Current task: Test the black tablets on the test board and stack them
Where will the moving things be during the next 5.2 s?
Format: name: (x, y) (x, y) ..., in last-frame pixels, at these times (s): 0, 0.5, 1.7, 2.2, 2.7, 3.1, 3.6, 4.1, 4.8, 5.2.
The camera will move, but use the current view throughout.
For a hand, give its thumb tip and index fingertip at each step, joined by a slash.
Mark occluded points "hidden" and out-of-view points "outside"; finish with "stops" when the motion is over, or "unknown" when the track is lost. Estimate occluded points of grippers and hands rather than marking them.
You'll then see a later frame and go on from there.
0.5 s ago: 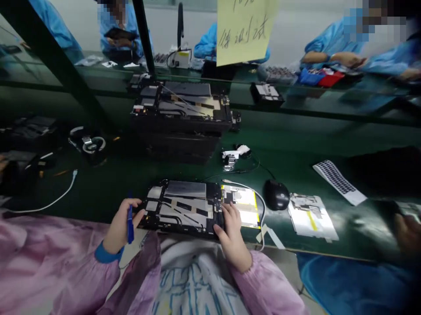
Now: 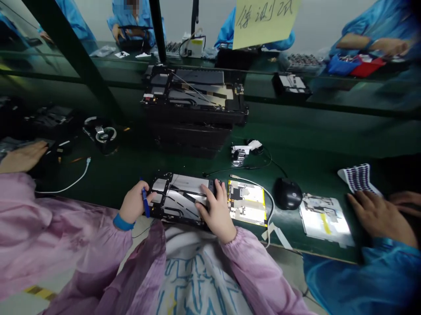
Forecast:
black tablet screen: (184, 200) (182, 199) (192, 239) (195, 191) (183, 197) (191, 197) stops
blue pen: (145, 202) (139, 200) (126, 280) (131, 192) (132, 189) (173, 184) (231, 185) (231, 188) stops
left hand: (153, 192)/(148, 192) (152, 191)/(143, 191) (133, 265)/(147, 252) (150, 181)/(152, 187) (155, 182)/(147, 185) (184, 176)/(177, 174) (234, 183)/(234, 182) (230, 184)/(231, 185) stops
right hand: (198, 202)/(201, 187) (198, 204)/(197, 205) unknown

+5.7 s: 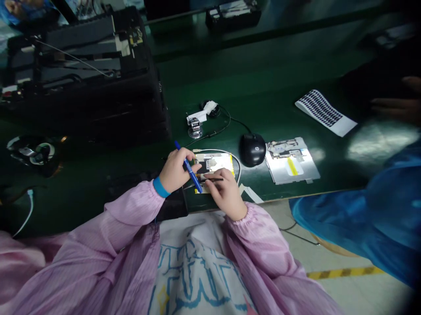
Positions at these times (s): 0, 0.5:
blue pen: (188, 167) (189, 178)
left hand: (198, 165)/(192, 162) (195, 174)/(189, 174)

